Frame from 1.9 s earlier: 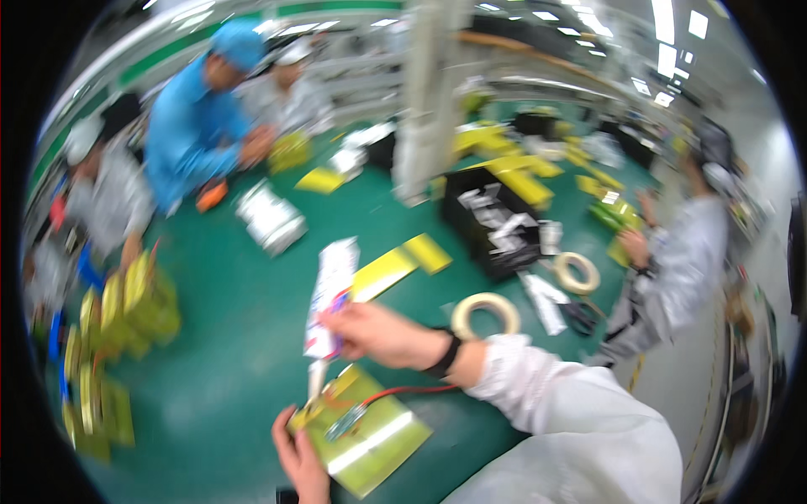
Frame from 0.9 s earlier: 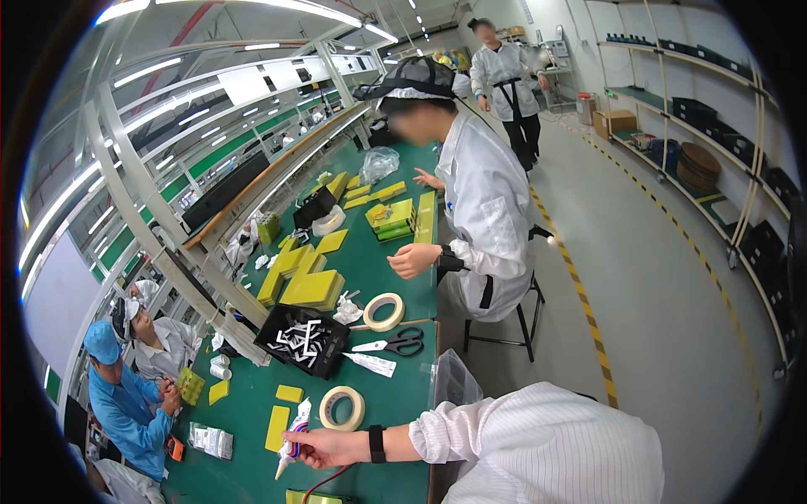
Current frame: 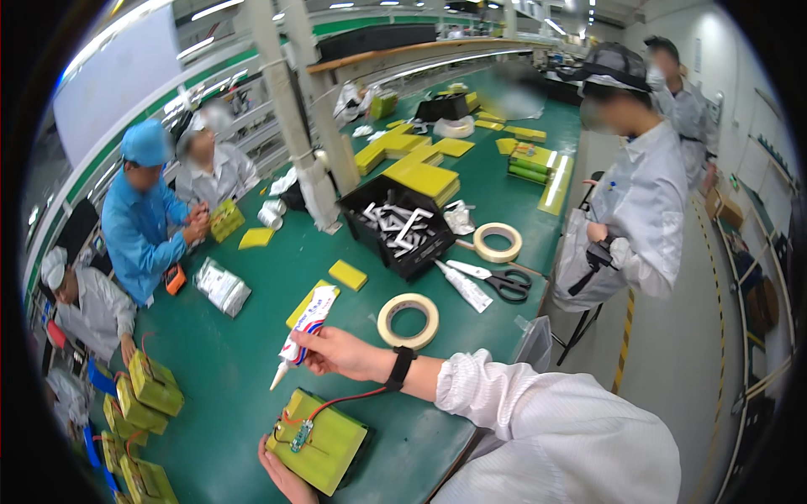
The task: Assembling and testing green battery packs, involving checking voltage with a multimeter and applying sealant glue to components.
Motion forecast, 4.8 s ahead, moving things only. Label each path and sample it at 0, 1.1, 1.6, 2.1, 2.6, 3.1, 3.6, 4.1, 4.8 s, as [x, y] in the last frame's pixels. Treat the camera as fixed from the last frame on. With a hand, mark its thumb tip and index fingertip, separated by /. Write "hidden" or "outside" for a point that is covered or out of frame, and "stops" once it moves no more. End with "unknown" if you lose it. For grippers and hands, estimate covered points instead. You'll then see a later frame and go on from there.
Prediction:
white Kafuter glue tube: [306, 328] [319, 349] [317, 359] stops
right hand: [295, 331]/[295, 354] [314, 377]/[317, 377] [312, 385]/[313, 384] stops

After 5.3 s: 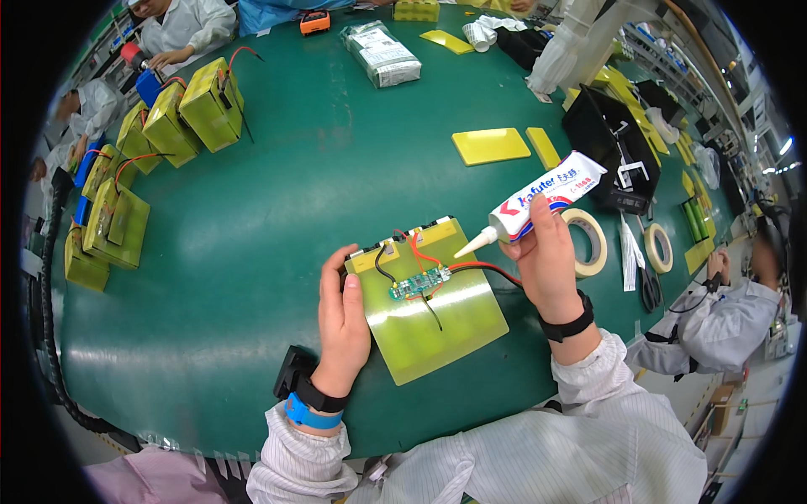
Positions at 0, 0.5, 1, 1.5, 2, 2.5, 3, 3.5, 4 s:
white Kafuter glue tube: [542, 199] [552, 207] [539, 220] [539, 221] [550, 215] [551, 217] [545, 222] [552, 214] [548, 225]
right hand: [540, 197]/[515, 213] [528, 216]/[513, 225] [495, 248]/[488, 248] [494, 252]/[487, 249] [515, 236]/[505, 238] [515, 236]/[506, 234] [496, 244]/[494, 242] [509, 232]/[502, 236] [502, 245]/[500, 243]

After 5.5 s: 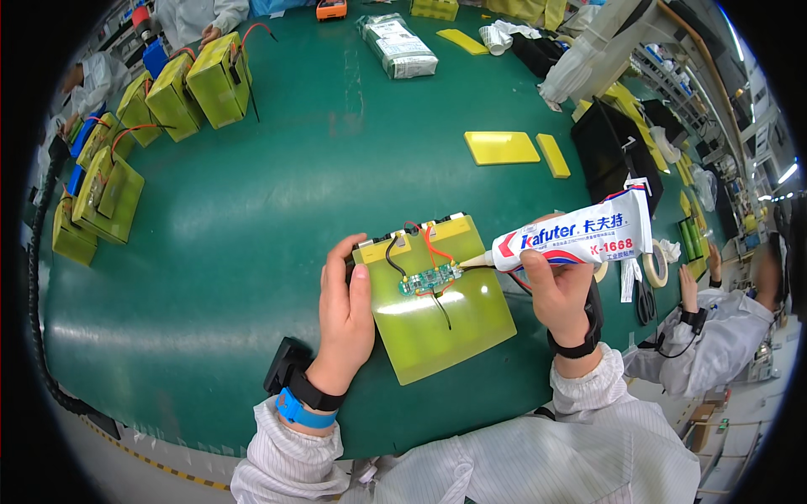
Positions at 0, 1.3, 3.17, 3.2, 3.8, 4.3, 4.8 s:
white Kafuter glue tube: [569, 234] [571, 209] [561, 244] stops
right hand: [517, 252]/[520, 239] [579, 206]/[548, 219] [508, 264]/[513, 247] [508, 265]/[513, 247] [507, 265]/[513, 247] [508, 265]/[513, 245] [502, 267]/[506, 253]

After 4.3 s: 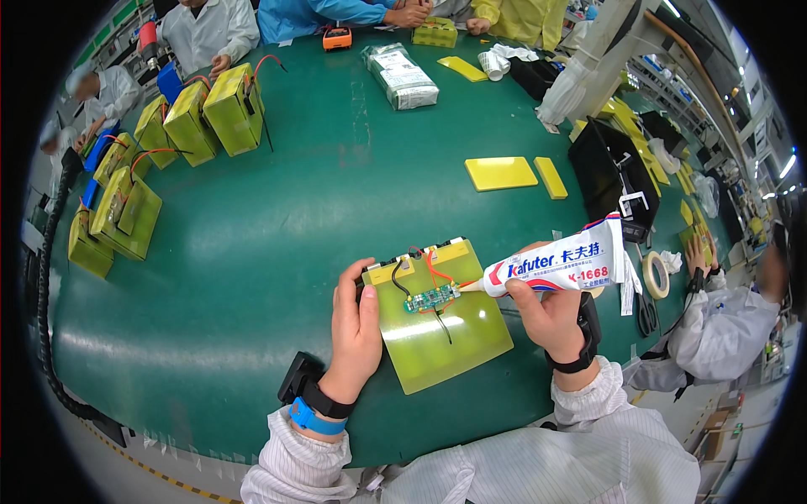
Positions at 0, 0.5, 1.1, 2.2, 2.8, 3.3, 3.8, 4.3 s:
white Kafuter glue tube: [552, 265] [549, 264] [559, 259] [548, 235] [544, 245] [560, 238] [583, 297] [584, 320]
left hand: [369, 288]/[371, 264] [368, 288]/[370, 263] [367, 289]/[369, 264] [356, 284]/[360, 262] [356, 283]/[359, 261] [356, 276]/[357, 252] [351, 275]/[355, 252] [332, 297]/[319, 271]
right hand: [503, 284]/[508, 265] [498, 285]/[501, 273] [516, 273]/[515, 264] [553, 228]/[533, 232] [548, 236]/[527, 243] [561, 233]/[541, 237] [576, 299]/[559, 289] [574, 323]/[556, 302]

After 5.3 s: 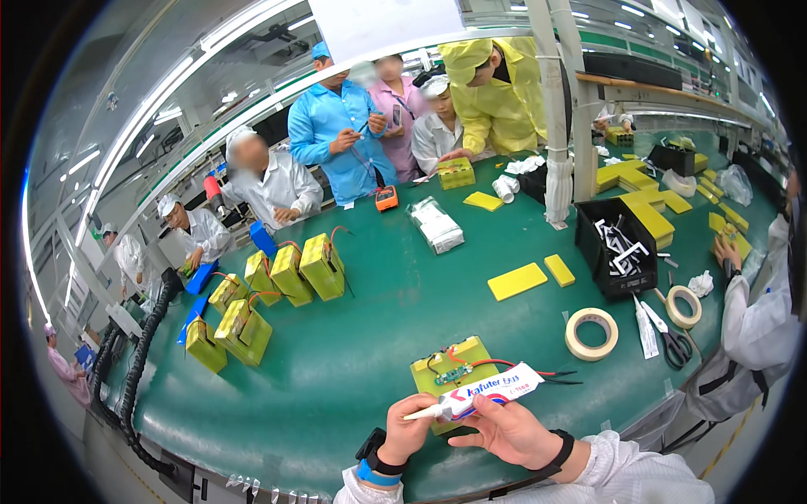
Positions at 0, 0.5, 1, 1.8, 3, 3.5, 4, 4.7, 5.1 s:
white Kafuter glue tube: [485, 392] [490, 390] [587, 378] [576, 396] [568, 400] stops
green battery pack with circuit board and wires: [454, 373] [454, 373] [454, 373] [459, 388] stops
left hand: [436, 408]/[440, 405] [436, 405]/[445, 400] [395, 383]/[383, 366] [396, 385]/[392, 364] [395, 391]/[386, 372] stops
right hand: [478, 397]/[458, 392] [485, 393]/[460, 390] [573, 385]/[561, 377] [552, 404]/[550, 396] [539, 407]/[542, 394] stops

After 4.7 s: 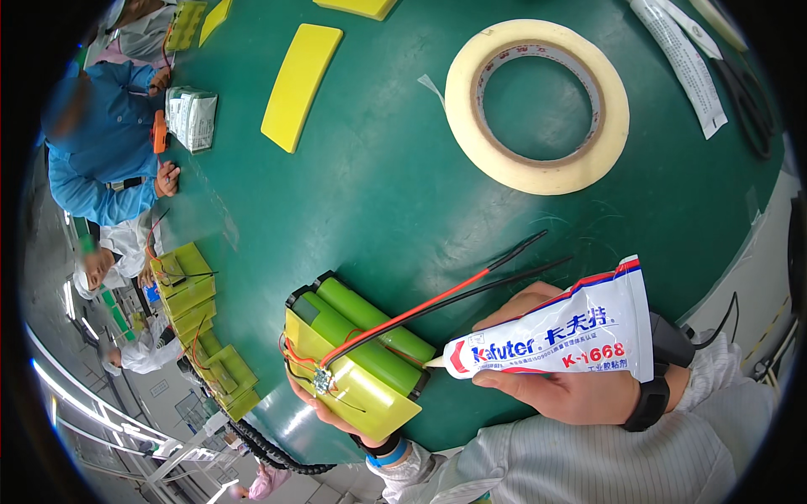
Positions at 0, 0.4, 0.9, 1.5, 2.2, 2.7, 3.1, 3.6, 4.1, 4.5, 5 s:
white Kafuter glue tube: [547, 336] [547, 340] [545, 338] [544, 339] [560, 332] [547, 331] [545, 331] [543, 317] [655, 352] [520, 499] [547, 454]
green battery pack with circuit board and wires: [353, 359] [355, 360] [353, 358] [354, 358] [354, 357] [355, 356] [356, 359] [357, 359] [367, 325] [398, 295] [394, 293]
left hand: [309, 402]/[288, 364] [309, 402]/[288, 364] [310, 402]/[289, 364] [309, 403]/[289, 363] [310, 402]/[290, 364] [312, 400]/[292, 361] [312, 401]/[294, 363] [314, 396]/[294, 354] [321, 367]/[295, 331] [362, 365]/[322, 340] [369, 369]/[338, 350]
right hand: [484, 386]/[479, 350] [484, 390]/[477, 355] [482, 385]/[476, 347] [479, 389]/[474, 350] [485, 383]/[479, 349] [484, 382]/[483, 347] [485, 383]/[479, 351] [490, 372]/[479, 347] [706, 303]/[617, 384] [496, 467]/[476, 476] [529, 413]/[502, 450]

